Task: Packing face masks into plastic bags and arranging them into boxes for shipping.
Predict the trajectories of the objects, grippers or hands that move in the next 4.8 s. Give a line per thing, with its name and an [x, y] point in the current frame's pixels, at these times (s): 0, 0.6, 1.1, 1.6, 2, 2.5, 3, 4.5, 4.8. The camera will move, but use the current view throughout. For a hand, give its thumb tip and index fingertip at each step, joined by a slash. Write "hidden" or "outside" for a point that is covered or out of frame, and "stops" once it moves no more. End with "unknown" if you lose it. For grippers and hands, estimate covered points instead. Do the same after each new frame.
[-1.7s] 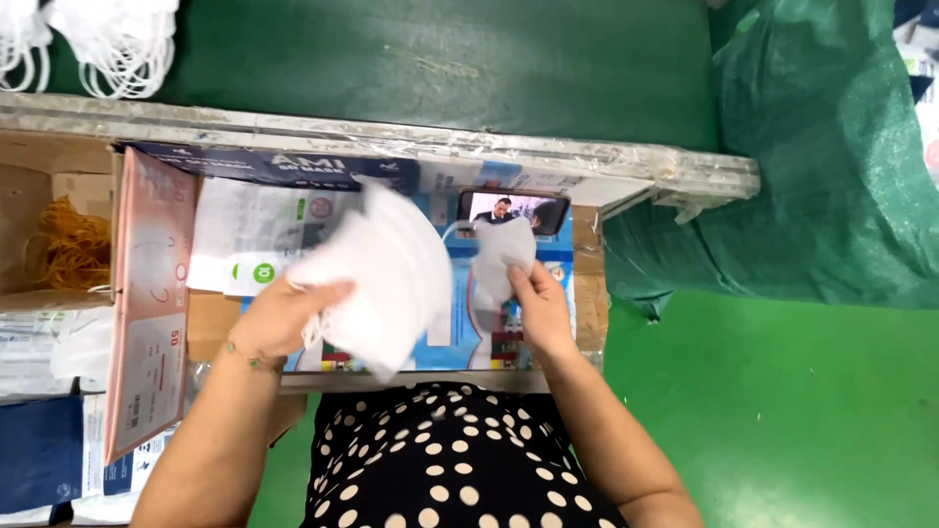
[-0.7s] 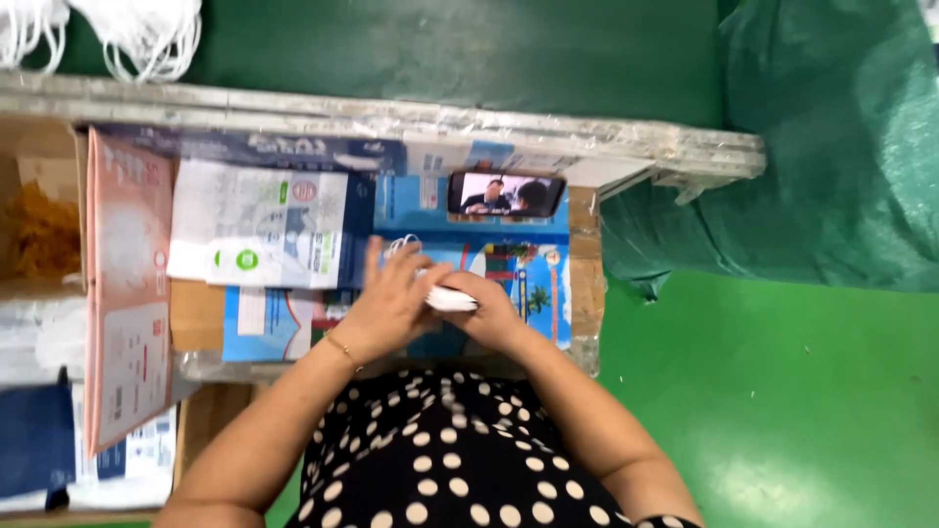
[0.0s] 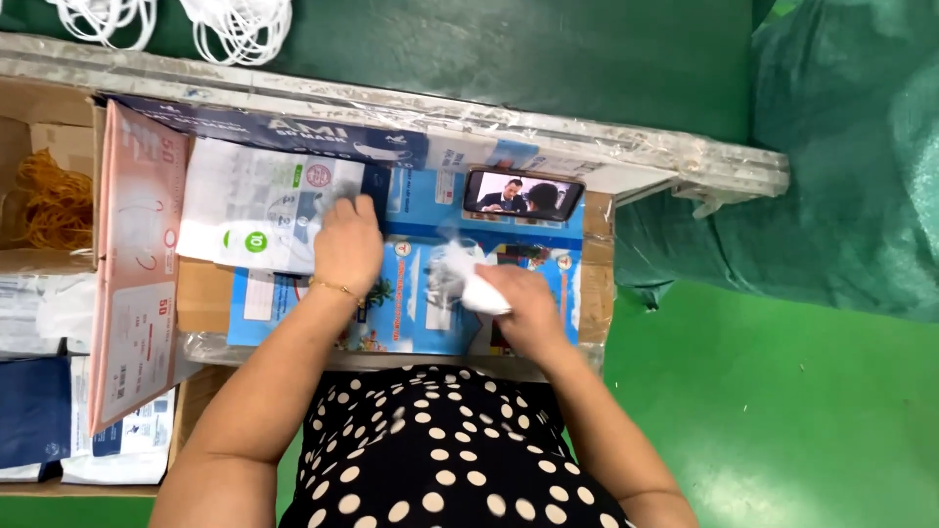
stack of white face masks: [472, 282] [458, 290] [414, 307] [434, 297] hidden hidden hidden hidden hidden
stack of white face masks: [238, 22] [238, 22] [238, 22] [238, 22] [238, 22] [238, 22] outside [490, 334] [487, 286]
white and navy plastic mask bag: [296, 213] [297, 215] [376, 249] [405, 305] [396, 322] [449, 326] hidden hidden hidden
white and navy plastic mask bag: hidden hidden [317, 218] [317, 218] [317, 218] [317, 218] [317, 218] [270, 216] [261, 226]
left hand: [367, 226]/[364, 216] [354, 215]/[345, 207] [413, 297]/[404, 284] [413, 281]/[405, 263] [423, 295]/[420, 287] [431, 313]/[430, 303] [334, 53]/outside [376, 254]/[380, 220] [355, 235]/[351, 229]
right hand: [503, 301]/[486, 265] [483, 310]/[460, 284] [424, 306]/[430, 279] [427, 323]/[422, 306] [436, 342]/[435, 335] [445, 317]/[442, 303] [740, 258]/[738, 222] [496, 323]/[486, 305] [487, 298]/[480, 276]

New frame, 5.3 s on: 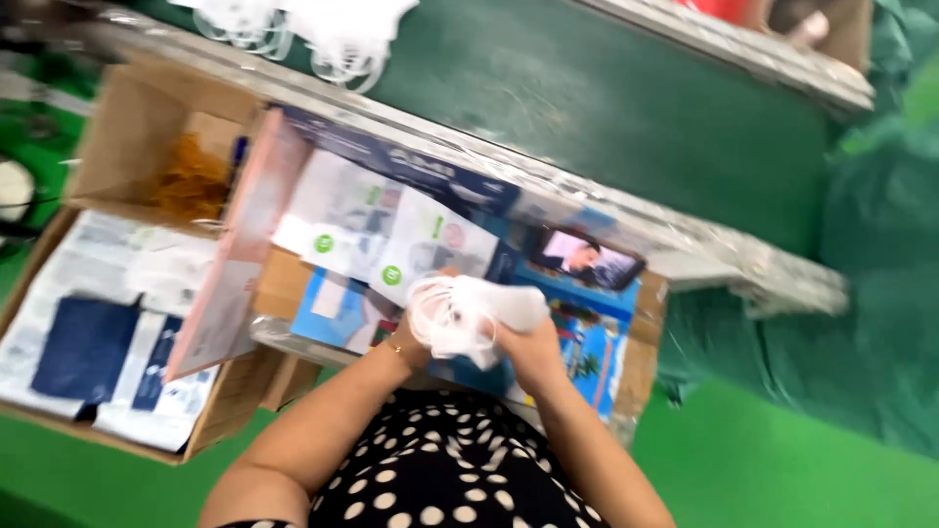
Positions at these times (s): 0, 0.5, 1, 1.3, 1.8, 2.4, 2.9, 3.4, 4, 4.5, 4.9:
stack of white face masks: [477, 312] [509, 328] hidden hidden hidden hidden hidden hidden hidden hidden hidden
stack of white face masks: [352, 29] [352, 29] [352, 29] [352, 29] [352, 29] [416, 42] [553, 324] [517, 342] [577, 364] [497, 354] [523, 317]
white and navy plastic mask bag: [437, 252] [469, 299] [483, 355] [511, 341] [530, 368] hidden hidden hidden hidden hidden hidden
white and navy plastic mask bag: [345, 213] [345, 213] [345, 213] [345, 213] [345, 213] [345, 213] [345, 213] [345, 213] [384, 243] [416, 245] [424, 284]
left hand: [470, 303]/[461, 293] [489, 313]/[479, 302] [500, 333]/[497, 331] [489, 313]/[485, 304] [509, 360]/[510, 347] [441, 102]/[425, 18] [498, 315]/[508, 287] [484, 353]/[514, 318] [421, 259]/[423, 238] [461, 283]/[449, 280] [487, 325]/[479, 322]
right hand: [490, 331]/[496, 308] [487, 349]/[486, 333] [496, 377]/[488, 359] [503, 363]/[505, 343] [513, 366]/[517, 346] [858, 379]/[863, 336] [566, 363]/[602, 307] [491, 370]/[515, 327] [568, 362]/[566, 345] [490, 370]/[494, 342] [502, 326]/[510, 319]

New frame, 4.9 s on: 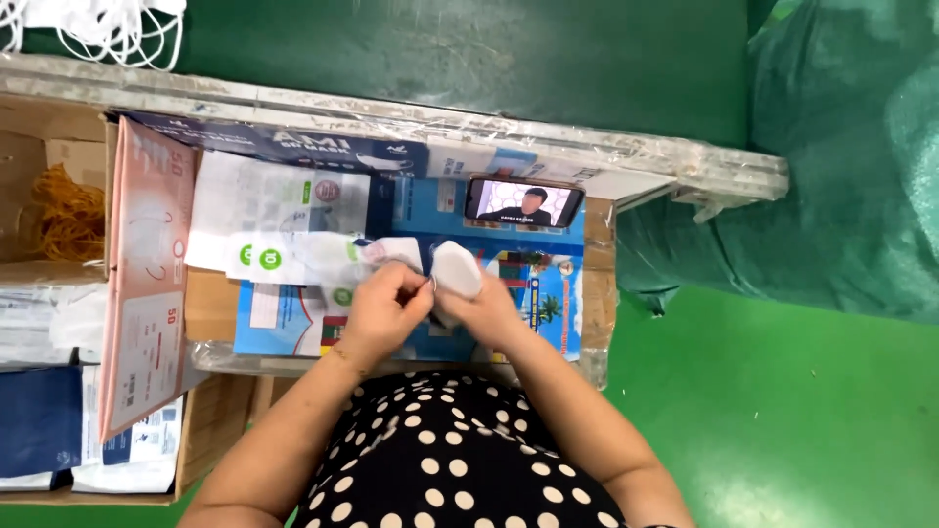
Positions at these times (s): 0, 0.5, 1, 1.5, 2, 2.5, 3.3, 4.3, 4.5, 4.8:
stack of white face masks: [456, 273] [444, 306] hidden hidden hidden hidden hidden hidden hidden hidden
stack of white face masks: [129, 26] [129, 26] [129, 26] [129, 26] outside [451, 299] [448, 278] [509, 270] [463, 290] [429, 292]
white and navy plastic mask bag: [345, 264] [408, 330] [427, 328] [713, 126] hidden hidden hidden hidden hidden hidden
white and navy plastic mask bag: [291, 205] [291, 205] [291, 205] [291, 205] [291, 205] [291, 205] [291, 205] [308, 227] [308, 225] [378, 244]
left hand: [426, 289]/[417, 287] [428, 290]/[426, 283] [420, 296]/[420, 283] [363, 163]/[335, 108] [304, 33]/[300, 9] [417, 325]/[432, 255] [432, 302]/[441, 241] [377, 240]/[368, 221] [371, 226]/[357, 224] [421, 280]/[408, 268]
right hand: [446, 285]/[453, 275] [449, 337]/[440, 324] [453, 319]/[452, 290] [659, 212]/[650, 200] [576, 258]/[572, 232] [453, 317]/[459, 269] [450, 307]/[456, 261] [510, 306]/[503, 283] [482, 319]/[473, 295] [442, 300]/[447, 275]

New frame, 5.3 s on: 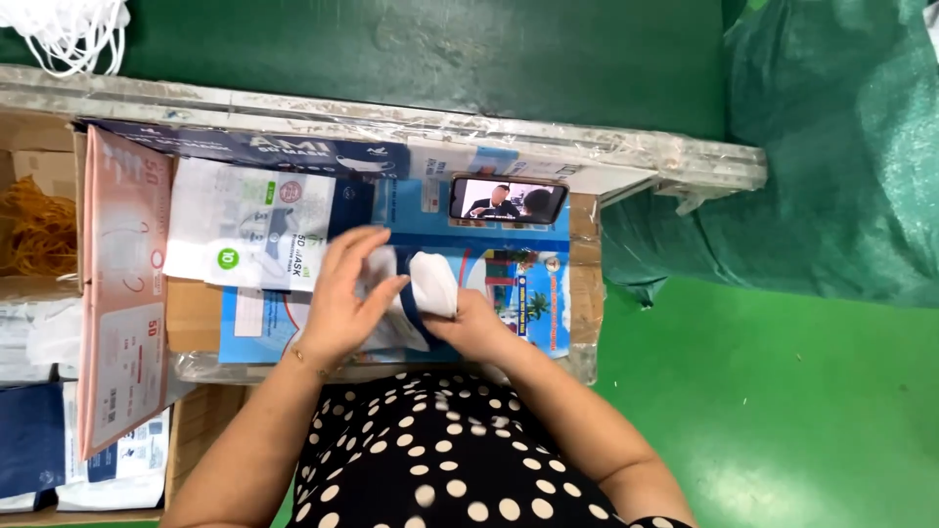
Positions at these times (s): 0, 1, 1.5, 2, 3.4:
stack of white face masks: [70, 29] [70, 29] [70, 29] [193, 3] [437, 282]
white and navy plastic mask bag: [379, 298] [430, 330] [461, 257] hidden hidden
left hand: [399, 276]/[391, 262] [423, 312]/[419, 301] [377, 278]/[368, 242] [285, 78]/outside [411, 304]/[424, 253]
right hand: [424, 321]/[418, 306] [437, 315]/[434, 302] [541, 259]/[542, 259] [500, 317]/[498, 310] [435, 304]/[430, 267]

